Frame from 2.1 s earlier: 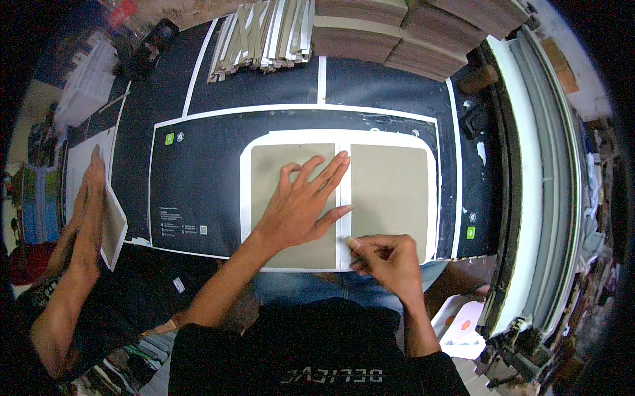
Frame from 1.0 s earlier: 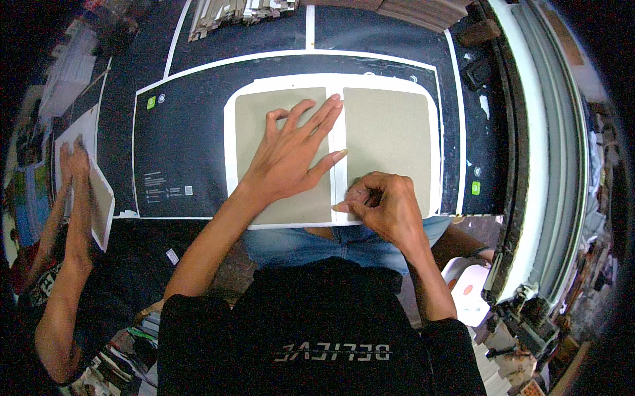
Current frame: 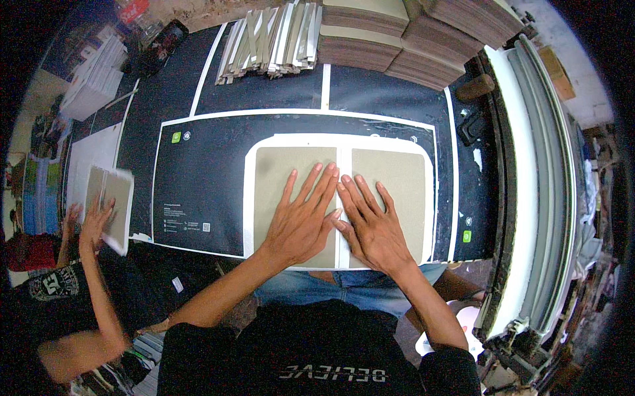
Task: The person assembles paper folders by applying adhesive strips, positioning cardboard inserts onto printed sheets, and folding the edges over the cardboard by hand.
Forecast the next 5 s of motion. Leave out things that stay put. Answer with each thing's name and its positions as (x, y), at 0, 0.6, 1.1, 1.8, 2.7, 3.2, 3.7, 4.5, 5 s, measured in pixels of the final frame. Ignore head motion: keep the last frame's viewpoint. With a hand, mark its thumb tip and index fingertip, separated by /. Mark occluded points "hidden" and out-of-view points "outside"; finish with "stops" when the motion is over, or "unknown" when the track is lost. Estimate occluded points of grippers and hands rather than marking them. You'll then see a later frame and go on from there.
white sheet with two grey cardboard panels: (342, 201) (342, 201) (342, 201) (342, 201) (345, 201) (311, 198) (309, 195) stops

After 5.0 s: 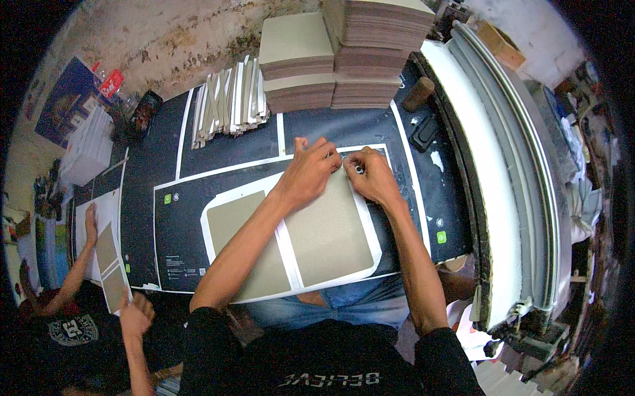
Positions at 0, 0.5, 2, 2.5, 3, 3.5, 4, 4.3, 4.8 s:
left hand: (329, 170)/(336, 164) (338, 189)/(340, 167) (336, 177)/(336, 161) (337, 168)/(345, 153) (332, 187)/(341, 163) (331, 188)/(337, 166) (341, 174)/(344, 145) (342, 170)/(355, 147) (338, 168)/(354, 146)
right hand: (348, 165)/(348, 162) (358, 160)/(354, 153) (355, 170)/(352, 162) (349, 170)/(350, 163) (360, 163)/(356, 153) (365, 161)/(362, 149) (361, 168)/(358, 159) (355, 173)/(356, 165) (354, 173)/(355, 167)

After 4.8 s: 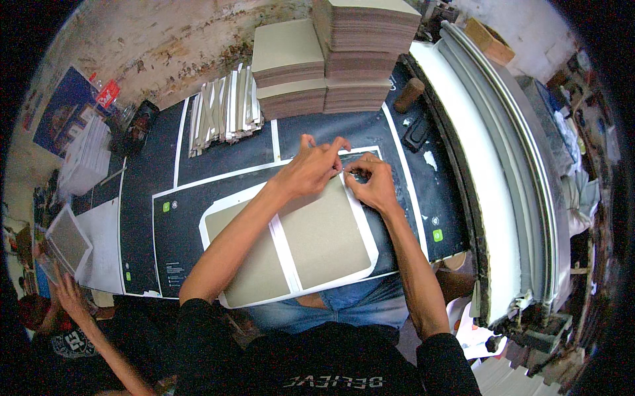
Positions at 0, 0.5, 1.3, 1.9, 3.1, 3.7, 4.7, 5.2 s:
white sheet with two grey cardboard panels: (279, 237) (278, 236) (278, 238) (281, 242) (263, 252) (275, 240) stops
left hand: (332, 171)/(347, 149) (332, 168)/(342, 154) (328, 206)/(331, 173) (323, 199)/(326, 171) (281, 219)/(289, 214) (177, 187)/(171, 190) (173, 136)/(164, 133) (227, 226)/(203, 208)
right hand: (348, 176)/(349, 170) (347, 176)/(349, 172) (358, 169)/(356, 145) (341, 197)/(345, 149) (279, 254)/(267, 190) (245, 226)/(240, 220) (259, 238)/(244, 230) (249, 240)/(259, 234)

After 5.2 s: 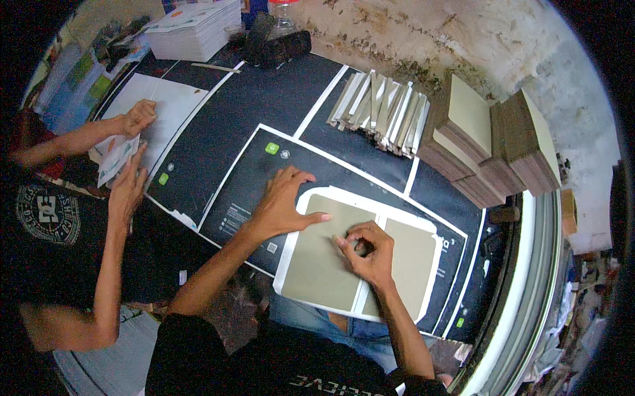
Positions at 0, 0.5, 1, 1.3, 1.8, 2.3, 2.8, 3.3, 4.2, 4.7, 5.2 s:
left hand: (322, 212)/(310, 178) (322, 215)/(307, 181) (306, 207)/(297, 186) (309, 195)/(307, 183) (308, 194)/(309, 187) (307, 196)/(308, 175) (302, 189)/(296, 166) (307, 197)/(297, 165) (300, 193)/(291, 164) (303, 197)/(295, 162) (314, 217)/(307, 182)
right hand: (338, 241)/(351, 241) (336, 237)/(345, 237) (328, 233)/(337, 230) (330, 200)/(331, 178) (325, 193)/(321, 182) (324, 198)/(319, 188) (322, 198)/(319, 190) (328, 218)/(320, 202) (323, 204)/(317, 193) (329, 220)/(321, 206) (336, 220)/(336, 189)

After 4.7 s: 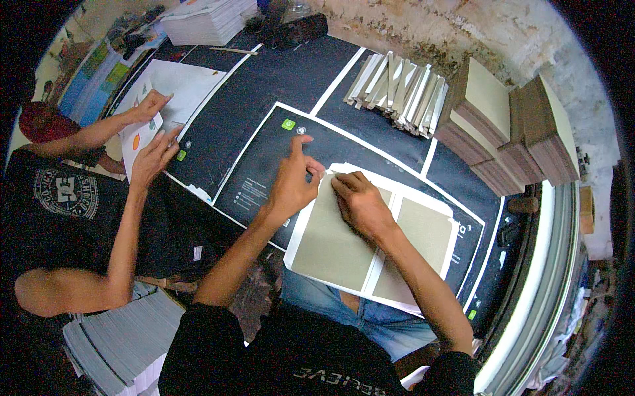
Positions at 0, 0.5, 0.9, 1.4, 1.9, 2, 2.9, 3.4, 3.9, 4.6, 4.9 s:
white sheet with two grey cardboard panels: (381, 246) (379, 244) (381, 246) (381, 243) (383, 242) (384, 241) (369, 234) (377, 236) (275, 162) (279, 168) (279, 168)
left hand: (318, 173)/(309, 139) (328, 194)/(321, 157) (325, 209)/(329, 171) (279, 229)/(259, 219) (290, 259)/(288, 260) (295, 259)/(293, 260) (285, 258)/(285, 254) (308, 250)/(295, 238) (211, 177)/(200, 176) (335, 92)/(325, 91) (328, 66)/(314, 48)
right hand: (343, 198)/(335, 182) (350, 197)/(350, 165) (351, 199)/(360, 155) (333, 196)/(334, 151) (334, 198)/(342, 149) (336, 197)/(342, 150) (317, 192)/(324, 152) (427, 213)/(438, 195) (467, 244)/(471, 239) (437, 175)/(444, 173) (444, 175)/(437, 187)

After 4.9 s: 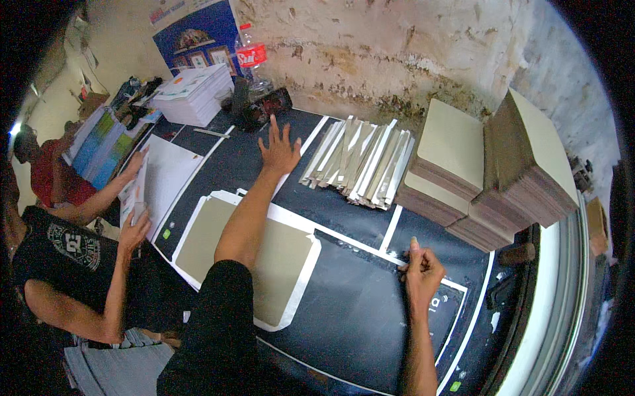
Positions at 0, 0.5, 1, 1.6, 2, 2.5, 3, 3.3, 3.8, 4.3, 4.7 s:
left hand: (298, 141)/(284, 124) (300, 123)/(285, 104) (281, 127)/(264, 112) (289, 128)/(270, 107) (299, 127)/(276, 109) (300, 129)/(279, 108) unknown
right hand: (414, 243)/(408, 257) (411, 249)/(412, 269) stops

